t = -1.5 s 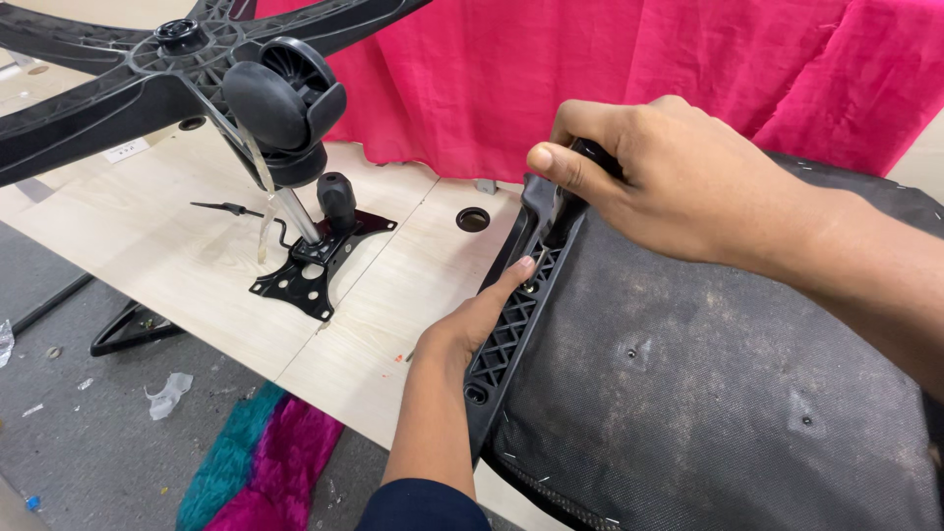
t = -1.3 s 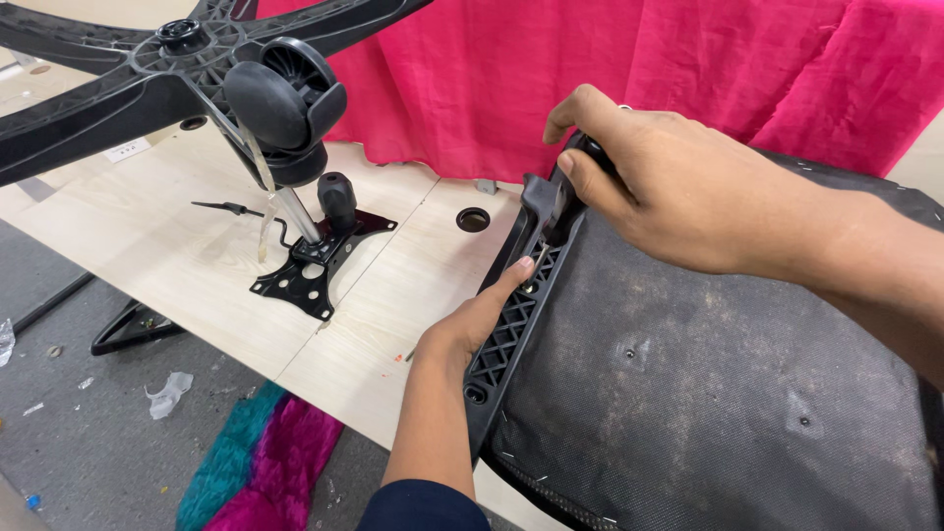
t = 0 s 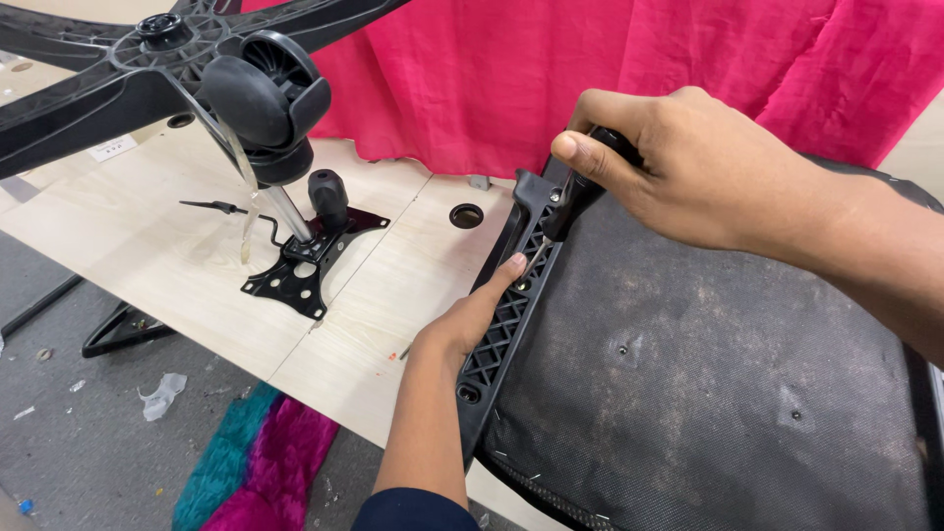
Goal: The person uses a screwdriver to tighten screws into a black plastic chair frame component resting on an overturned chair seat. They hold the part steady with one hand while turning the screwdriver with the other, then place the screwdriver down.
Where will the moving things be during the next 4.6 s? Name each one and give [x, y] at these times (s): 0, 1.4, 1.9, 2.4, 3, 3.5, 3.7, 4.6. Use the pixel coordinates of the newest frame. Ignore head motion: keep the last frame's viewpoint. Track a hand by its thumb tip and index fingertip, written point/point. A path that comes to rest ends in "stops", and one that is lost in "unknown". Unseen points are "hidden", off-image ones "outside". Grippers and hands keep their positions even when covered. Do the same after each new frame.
left hand: [526, 260]/[501, 285] [526, 262]/[497, 286] [526, 262]/[494, 289] [527, 264]/[494, 289] [524, 263]/[494, 291] [524, 265]/[488, 298] [523, 265]/[487, 299] [525, 266]/[481, 303]
right hand: [554, 154]/[584, 155] [558, 155]/[566, 147] [553, 147]/[548, 139] [563, 149]/[561, 146] [552, 165]/[569, 169] [566, 151]/[584, 164] [551, 149]/[554, 139] [553, 143]/[559, 151]

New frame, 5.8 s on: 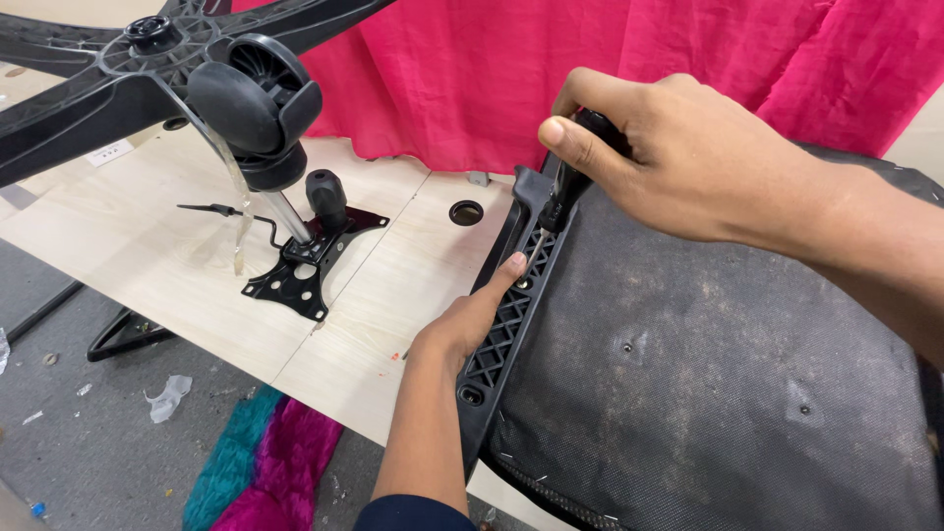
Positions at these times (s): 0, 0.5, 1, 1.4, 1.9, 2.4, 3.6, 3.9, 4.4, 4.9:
black-handled screwdriver: [562, 196] [564, 195] [563, 197] [560, 198] [550, 204] [549, 204] [553, 193] [545, 189] stops
right hand: [558, 135]/[570, 137] [555, 142]/[569, 139] [549, 145]/[565, 141] [558, 133]/[558, 124] [539, 142]/[540, 145] [535, 138]/[542, 132] [528, 127]/[557, 137] [541, 120]/[544, 120] [537, 114]/[538, 105] [527, 103]/[539, 107]

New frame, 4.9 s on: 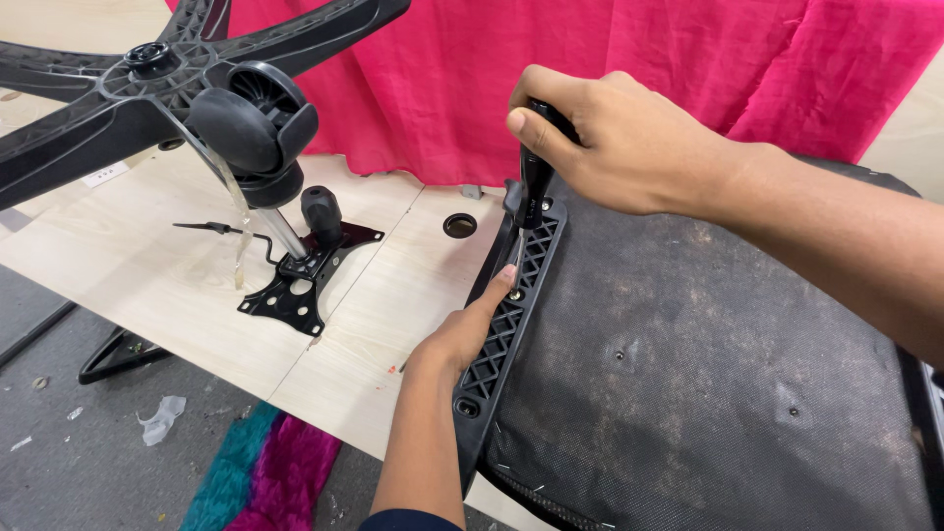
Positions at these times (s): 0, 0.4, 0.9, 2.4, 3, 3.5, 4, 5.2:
black-handled screwdriver: [534, 195] [537, 194] [540, 196] [542, 197] [553, 201] [560, 204] [557, 201] [553, 199]
right hand: [517, 119]/[528, 122] [528, 122]/[527, 120] [534, 124]/[537, 130] [529, 132]/[541, 124] [546, 133]/[575, 144] [548, 134]/[589, 155] [542, 138]/[575, 140] [552, 132]/[549, 122]

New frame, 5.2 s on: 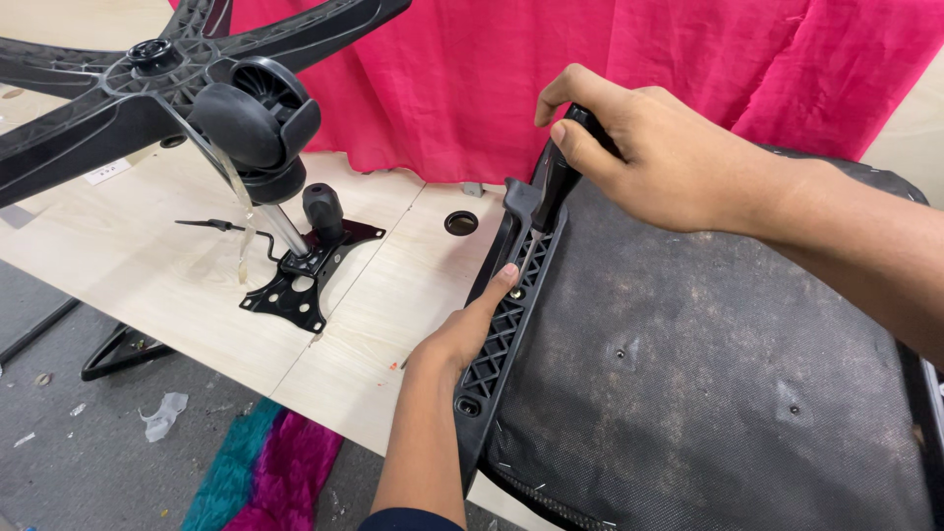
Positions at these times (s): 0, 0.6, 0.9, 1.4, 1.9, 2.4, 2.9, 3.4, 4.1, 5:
black-handled screwdriver: [553, 196] [545, 206] [540, 211] [534, 217] [533, 219] [529, 227] [525, 224] [525, 219] [535, 216] [538, 215]
right hand: [552, 130]/[549, 120] [549, 144]/[554, 135] [538, 152]/[546, 154] [536, 159]/[547, 164] [533, 172]/[540, 162] [512, 171]/[534, 180] [517, 163]/[524, 163] [513, 162]/[521, 152] [525, 147]/[555, 160] [545, 150]/[553, 153]

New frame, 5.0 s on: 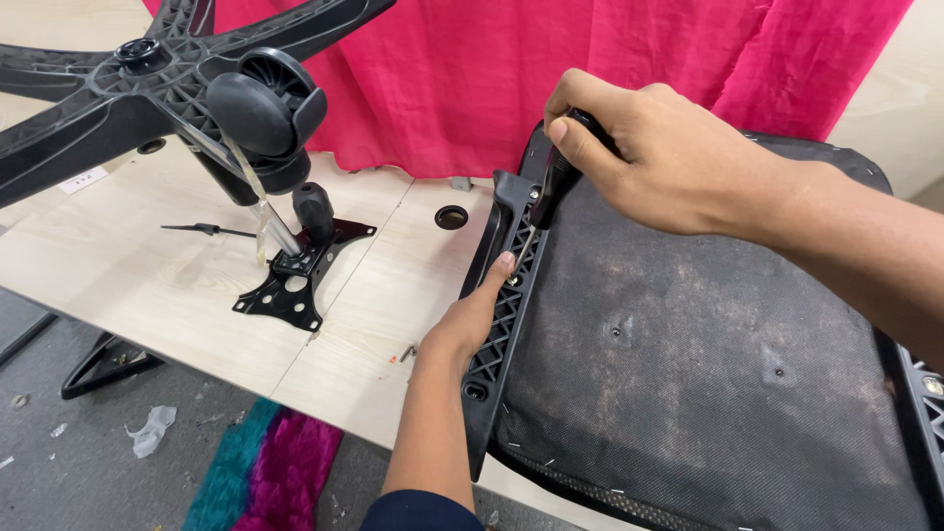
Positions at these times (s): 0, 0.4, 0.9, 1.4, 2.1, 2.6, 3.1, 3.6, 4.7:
right hand: [560, 129]/[564, 133] [538, 137]/[536, 133] [545, 123]/[544, 124] [544, 128]/[540, 115] [550, 123]/[569, 128] [542, 139]/[555, 138] [540, 143]/[559, 151] [555, 146]/[561, 151] [553, 134]/[549, 118]

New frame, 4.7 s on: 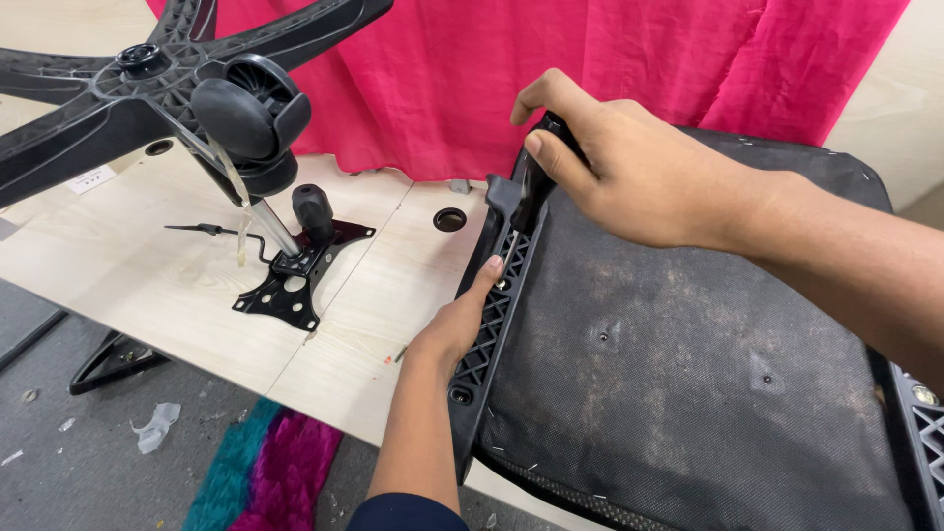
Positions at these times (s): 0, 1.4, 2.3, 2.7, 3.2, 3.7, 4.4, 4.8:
right hand: [524, 137]/[523, 121] [529, 117]/[539, 135] [528, 127]/[548, 121] [526, 129]/[534, 117] [539, 119]/[548, 116] [537, 121]/[540, 124] [528, 120]/[547, 128] [541, 113]/[557, 125]

